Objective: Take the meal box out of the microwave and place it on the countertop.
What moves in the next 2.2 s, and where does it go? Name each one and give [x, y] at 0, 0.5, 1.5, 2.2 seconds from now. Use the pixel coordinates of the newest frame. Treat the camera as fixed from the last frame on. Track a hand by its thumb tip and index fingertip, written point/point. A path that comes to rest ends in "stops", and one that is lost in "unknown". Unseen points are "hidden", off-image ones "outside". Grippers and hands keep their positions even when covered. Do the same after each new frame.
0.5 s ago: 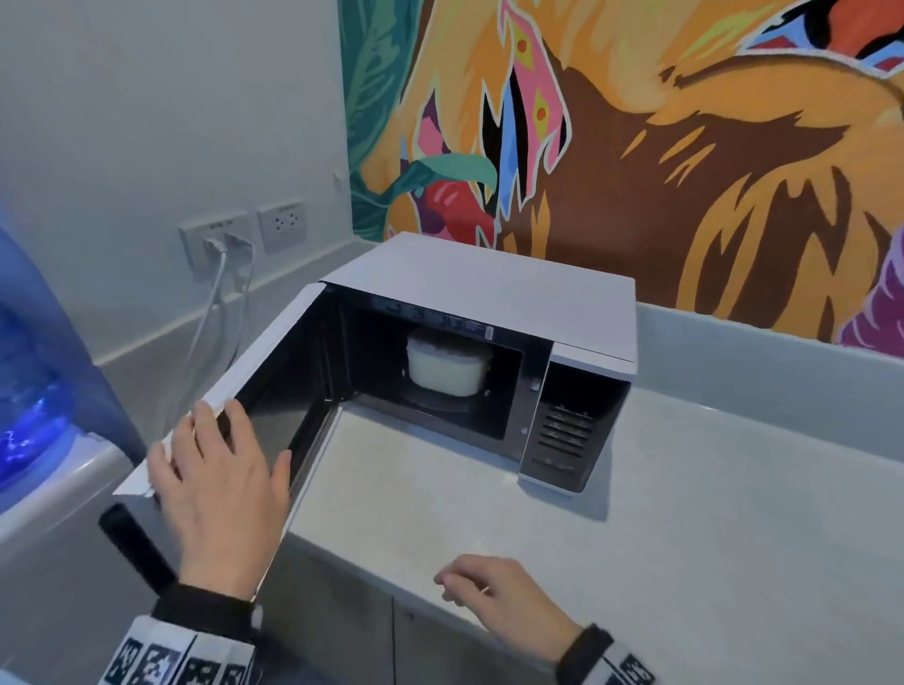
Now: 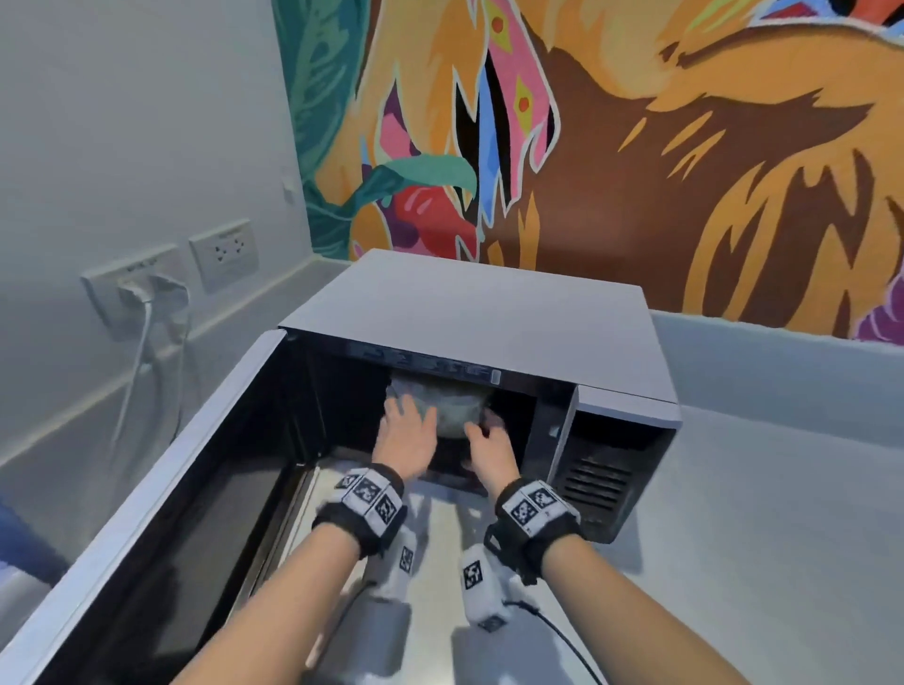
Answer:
translucent lidded meal box: [438, 403] [432, 409] [822, 669] [852, 600]
left hand: [420, 417]/[414, 405] [399, 394]/[408, 395] [791, 680]/[712, 580] [838, 607]/[753, 535]
right hand: [461, 422]/[472, 419] [470, 417]/[456, 419] outside/[877, 671] outside

